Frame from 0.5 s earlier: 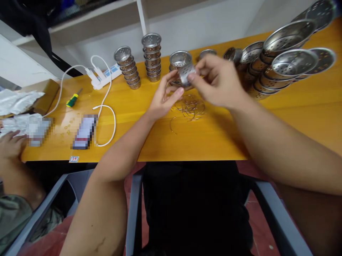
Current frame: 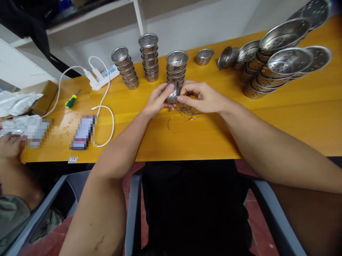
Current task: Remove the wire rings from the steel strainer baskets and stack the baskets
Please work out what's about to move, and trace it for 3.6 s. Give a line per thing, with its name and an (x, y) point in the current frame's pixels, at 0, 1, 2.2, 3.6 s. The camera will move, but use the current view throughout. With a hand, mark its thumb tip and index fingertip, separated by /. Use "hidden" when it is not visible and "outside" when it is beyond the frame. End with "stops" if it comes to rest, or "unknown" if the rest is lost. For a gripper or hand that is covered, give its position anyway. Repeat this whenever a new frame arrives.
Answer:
perforated steel strainer basket: (173, 92) (172, 86) (176, 50) (176, 50)
perforated steel strainer basket: (204, 56) (204, 56) (204, 56) (175, 93)
left hand: (174, 82)/(176, 90) (172, 92)/(170, 81) (171, 93)/(168, 84) (179, 95)/(177, 87)
right hand: (175, 103)/(184, 103) (173, 98)/(172, 89) unknown

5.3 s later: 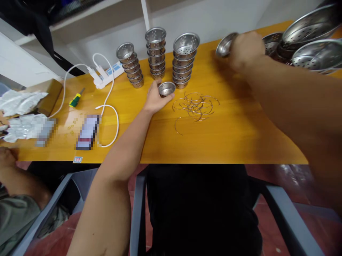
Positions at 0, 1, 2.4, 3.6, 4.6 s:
perforated steel strainer basket: (226, 46) (181, 87) (165, 84) (171, 83) (171, 83)
perforated steel strainer basket: (318, 57) (318, 57) (318, 57) (276, 25) (183, 98)
perforated steel strainer basket: hidden hidden (299, 73) (260, 48) (177, 103)
left hand: (175, 93)/(163, 80) (184, 102)/(180, 75) (172, 91)/(160, 79) (183, 90)/(173, 64) (186, 97)/(183, 96)
right hand: (231, 56)/(234, 50) (185, 83)/(189, 94) (189, 90)/(198, 93) (229, 69)/(235, 64) (187, 107)/(194, 103)

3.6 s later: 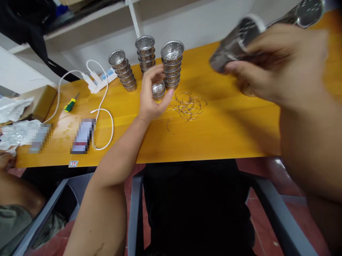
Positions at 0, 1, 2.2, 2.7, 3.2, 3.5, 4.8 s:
perforated steel strainer basket: (243, 37) (171, 101) (171, 88) (176, 85) (181, 85) (186, 86) (197, 71)
perforated steel strainer basket: (222, 58) (164, 105) (162, 95) (166, 97) (167, 98) (169, 101) (171, 96)
left hand: (171, 93)/(161, 70) (175, 99)/(173, 99) (175, 95)/(168, 89) (162, 76)/(170, 88) (168, 84)/(170, 94) (174, 86)/(170, 95) (161, 77)/(172, 89)
right hand: (207, 74)/(215, 69) (175, 109)/(183, 104) (170, 103)/(176, 100) (174, 104)/(169, 98) unknown

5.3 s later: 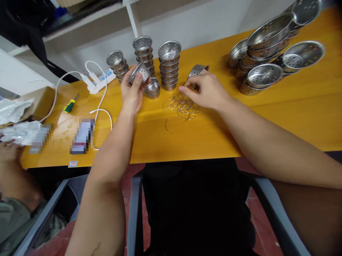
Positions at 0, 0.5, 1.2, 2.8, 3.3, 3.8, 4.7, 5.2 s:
perforated steel strainer basket: (197, 73) (192, 73) (168, 95) hidden hidden (148, 74) stops
perforated steel strainer basket: (139, 74) (148, 81) (150, 83) (150, 83) (150, 83) hidden hidden hidden
perforated steel strainer basket: (265, 76) (265, 76) (265, 76) (265, 76) (265, 76) (259, 70) (170, 95) (173, 93)
perforated steel strainer basket: (250, 88) (250, 88) (250, 88) (250, 88) (250, 88) (244, 83) (162, 99) (162, 98)
thin wire ring: hidden hidden hidden hidden hidden hidden (176, 96) (196, 84)
left hand: (136, 73)/(137, 69) (157, 86)/(145, 74) (180, 98)/(174, 81) unknown
right hand: (177, 90)/(183, 92) (176, 84)/(181, 60) (168, 110)/(162, 80) (171, 99)/(163, 92) (229, 73)/(240, 72) (243, 91)/(237, 88) (173, 104)/(182, 104) (197, 61)/(196, 81)

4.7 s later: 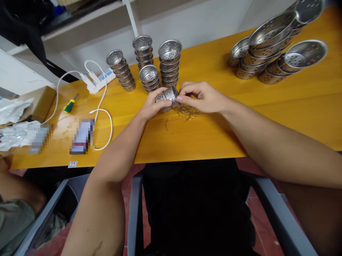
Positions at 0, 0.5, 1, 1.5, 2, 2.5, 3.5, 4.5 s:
perforated steel strainer basket: (170, 95) (173, 93) (172, 89) (200, 77) (205, 78) stops
perforated steel strainer basket: (162, 99) (163, 98) (162, 94) (169, 93) (170, 95) (170, 95) (171, 95) (178, 87)
thin wire ring: (177, 96) (197, 84) hidden hidden hidden hidden hidden hidden
left hand: (172, 103)/(171, 95) (171, 101)/(170, 91) (172, 92)/(167, 87) (157, 74)/(173, 88) (167, 85)/(170, 91) (167, 85)/(171, 92) (177, 97)/(171, 93) (174, 95)/(171, 83)
right hand: (173, 104)/(182, 104) (198, 61)/(197, 81) (171, 101)/(176, 99) (191, 83)/(199, 83) (169, 108)/(172, 107) (169, 107)/(175, 105) (173, 103)/(179, 105) (172, 102)/(175, 77)

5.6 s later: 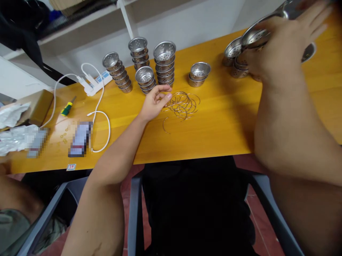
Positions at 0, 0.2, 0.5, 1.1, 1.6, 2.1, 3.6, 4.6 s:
perforated steel strainer basket: (259, 33) (259, 23) (259, 13) (168, 88) (170, 98) (170, 96) (202, 64) (204, 63)
perforated steel strainer basket: hidden hidden (239, 28) (159, 94) (161, 101) (160, 99) (167, 92) hidden
left hand: (170, 96)/(169, 89) (170, 96)/(169, 90) (170, 97)/(169, 88) (170, 99)/(167, 87) (171, 105)/(171, 97) (169, 103)/(170, 95) (172, 105)/(167, 82) unknown

